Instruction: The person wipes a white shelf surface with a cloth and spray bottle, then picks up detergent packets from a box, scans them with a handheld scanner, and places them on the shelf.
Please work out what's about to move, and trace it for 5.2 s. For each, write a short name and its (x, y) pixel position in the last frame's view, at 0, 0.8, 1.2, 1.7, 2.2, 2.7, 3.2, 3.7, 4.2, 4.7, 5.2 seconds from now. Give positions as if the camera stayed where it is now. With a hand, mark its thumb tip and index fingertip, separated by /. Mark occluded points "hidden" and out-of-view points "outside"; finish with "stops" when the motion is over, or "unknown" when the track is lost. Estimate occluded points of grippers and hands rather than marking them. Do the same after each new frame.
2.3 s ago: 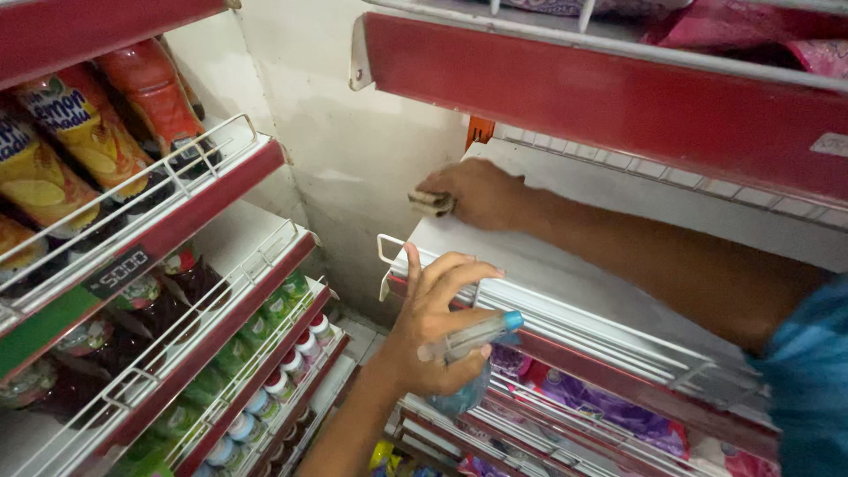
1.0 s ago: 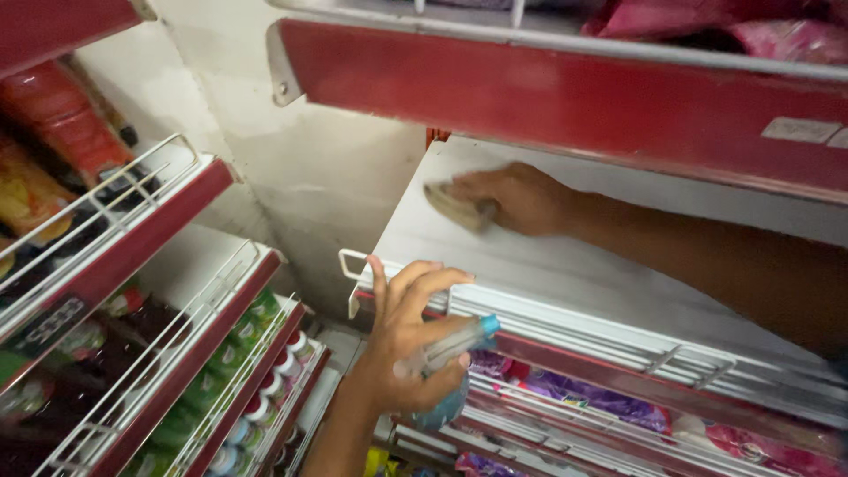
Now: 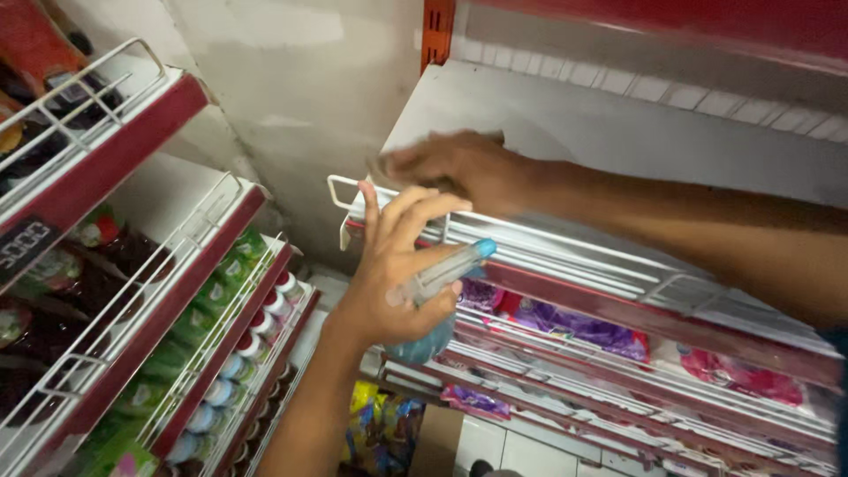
beige cleaning cloth: (404, 167) (469, 176) (546, 212) (420, 151) (599, 224) (527, 186) (653, 234) (575, 188) (754, 268) (688, 235) (805, 287)
blue spray bottle: (433, 294) (431, 305) (436, 321) (445, 321) (533, 343) (535, 339) (595, 360) (585, 348) (655, 390) (653, 376) (712, 400)
left hand: (454, 296)/(473, 264) (450, 302)/(468, 271) (456, 320)/(473, 292) (465, 311)/(483, 284) (540, 359)/(564, 327) (544, 349)/(571, 313) (605, 382)/(626, 341) (590, 355)/(616, 328) (656, 412)/(689, 369) (656, 394)/(687, 354) (713, 423)/(739, 380)
right hand: (412, 173)/(392, 167) (483, 216)/(432, 213) (557, 249)/(516, 247) (435, 205)/(393, 180) (642, 254)/(585, 249) (557, 237)/(513, 234) (648, 248)/(613, 232) (590, 236)/(553, 226) (753, 296)/(704, 268) (723, 292)/(673, 275) (838, 299)/(808, 287)

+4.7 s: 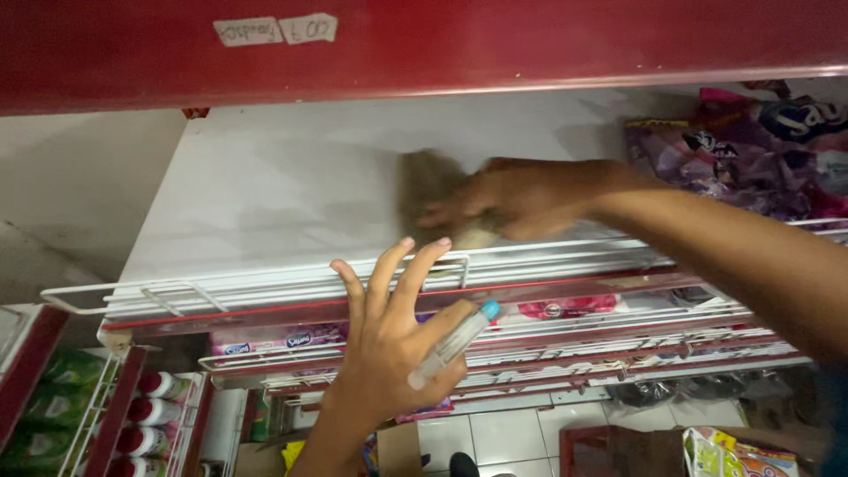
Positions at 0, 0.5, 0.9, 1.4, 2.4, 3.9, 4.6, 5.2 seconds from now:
beige cleaning cloth: (440, 199) (551, 197) (547, 221) (498, 210) (381, 228) (320, 266) (192, 274) (216, 321)
blue spray bottle: (450, 347) (510, 339) (491, 338) (454, 371) (443, 398) (367, 405) (315, 378) (191, 457)
left hand: (462, 361)/(468, 313) (519, 358)/(521, 311) (499, 356)/(506, 310) (464, 378)/(481, 334) (454, 401)/(475, 344) (378, 394)/(382, 347) (331, 380)/(322, 337) (152, 452)/(123, 396)
right hand: (488, 236)/(447, 239) (572, 198)/(557, 194) (547, 233)/(512, 197) (516, 221)/(508, 213) (450, 236)/(383, 264) (324, 260)/(291, 274) (225, 265)/(171, 292) (241, 361)/(156, 361)

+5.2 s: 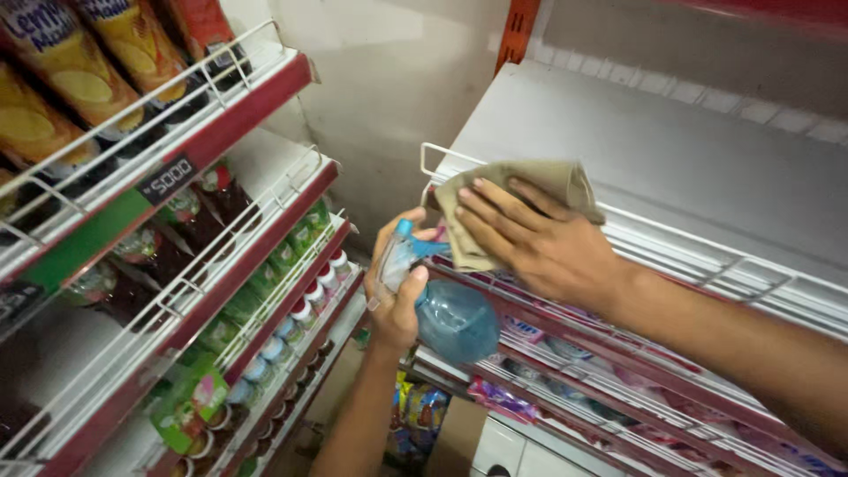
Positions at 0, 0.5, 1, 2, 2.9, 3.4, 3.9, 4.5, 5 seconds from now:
beige cleaning cloth: (514, 209) (507, 201) (550, 230) (488, 204) (703, 299) outside outside outside outside
blue spray bottle: (435, 294) (424, 278) (438, 283) (425, 281) (600, 358) (682, 391) (760, 433) outside outside
left hand: (421, 271)/(415, 221) (414, 254)/(425, 209) (429, 255)/(429, 193) (420, 261)/(423, 214) (614, 355)/(638, 322) (700, 394)/(721, 359) (780, 437)/(803, 406) outside outside
right hand: (502, 252)/(458, 211) (485, 248)/(451, 198) (509, 252)/(487, 201) (464, 227)/(439, 187) (661, 315)/(659, 280) (766, 349)/(831, 341) outside outside outside

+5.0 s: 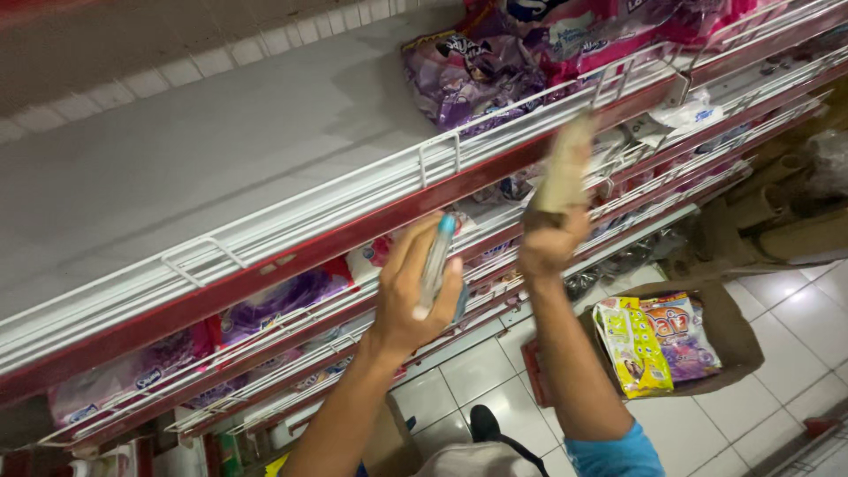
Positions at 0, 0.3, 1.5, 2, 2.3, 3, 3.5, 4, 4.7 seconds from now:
beige cleaning cloth: (563, 170) (448, 185) (617, 120) (639, 93) (597, 133) (643, 208) (544, 222) (529, 225) (531, 211)
blue spray bottle: (439, 276) (407, 291) (559, 216) (555, 217) (549, 231) (544, 256) (520, 271) (511, 281) (443, 305)
left hand: (455, 261)/(444, 224) (426, 275)/(412, 236) (571, 213)/(567, 180) (568, 211)/(563, 184) (566, 218)/(559, 190) (559, 254)/(552, 234) (527, 265)/(520, 239) (518, 282)/(515, 255) (453, 300)/(443, 276)
right hand: (535, 203)/(566, 155) (423, 218)/(416, 192) (591, 128)/(599, 106) (612, 118)/(628, 86) (577, 162)/(585, 133) (656, 215)/(656, 204) (539, 234)/(537, 225) (509, 242)/(513, 225) (525, 221)/(526, 201)

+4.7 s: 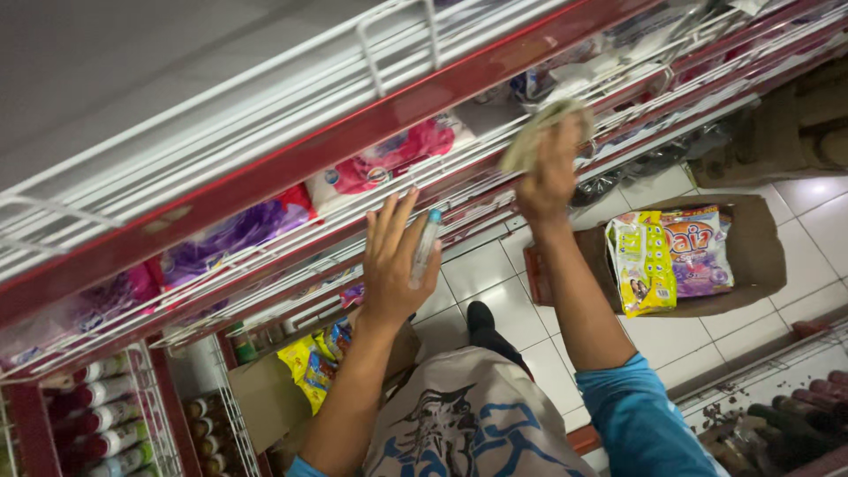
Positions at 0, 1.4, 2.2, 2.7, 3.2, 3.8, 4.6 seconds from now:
beige cleaning cloth: (546, 135) (377, 208) (379, 227) (171, 320) (33, 380) (109, 335) (102, 349)
blue spray bottle: (425, 248) (326, 309) (339, 334) (234, 384) (166, 415) (57, 421) (43, 461)
left hand: (438, 242)/(427, 212) (327, 298)/(316, 267) (336, 312)/(334, 280) (201, 375)/(193, 350) (117, 417)/(115, 391) (75, 412)/outside (33, 442)/outside
right hand: (538, 148)/(541, 120) (372, 234)/(356, 208) (378, 247)/(337, 246) (203, 338)/(133, 349) (79, 408)/(11, 420) (142, 368)/(100, 372) (136, 363)/(81, 383)

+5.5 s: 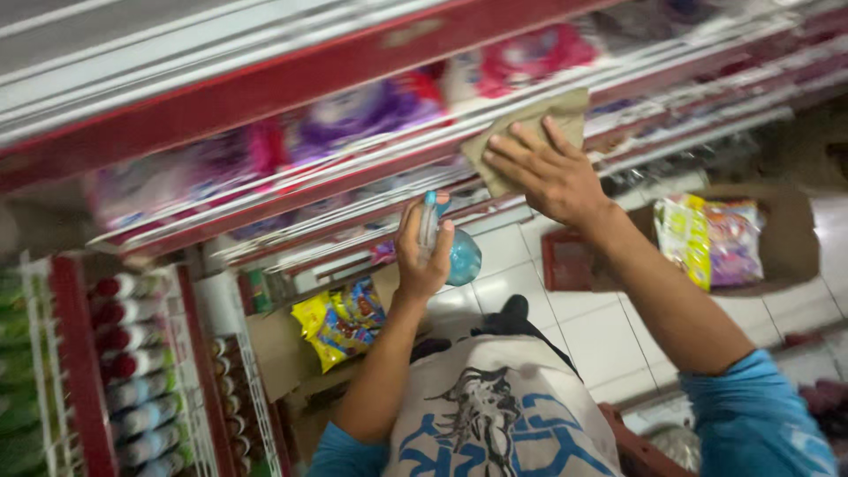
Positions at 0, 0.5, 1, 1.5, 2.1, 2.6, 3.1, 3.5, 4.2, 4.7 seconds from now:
beige cleaning cloth: (527, 139) (653, 208) (659, 187) (621, 155) (588, 152) (559, 149) (565, 144) (509, 187) (420, 202) (322, 241)
blue spray bottle: (445, 244) (573, 220) (599, 192) (587, 174) (553, 191) (519, 193) (497, 206) (434, 233) (382, 271) (317, 310)
left hand: (448, 221)/(443, 199) (599, 191)/(595, 184) (627, 166)/(618, 163) (605, 173)/(597, 152) (571, 181)/(561, 162) (535, 189)/(526, 171) (513, 203)/(506, 183) (448, 224)/(441, 203) (389, 250)/(384, 227) (297, 280)/(295, 264)
right hand: (526, 176)/(492, 153) (654, 217)/(656, 202) (659, 202)/(657, 191) (625, 168)/(633, 143) (582, 158)/(594, 137) (546, 166)/(567, 135) (555, 162)/(565, 145) (510, 194)/(518, 174) (407, 226)/(404, 199) (333, 271)/(296, 255)

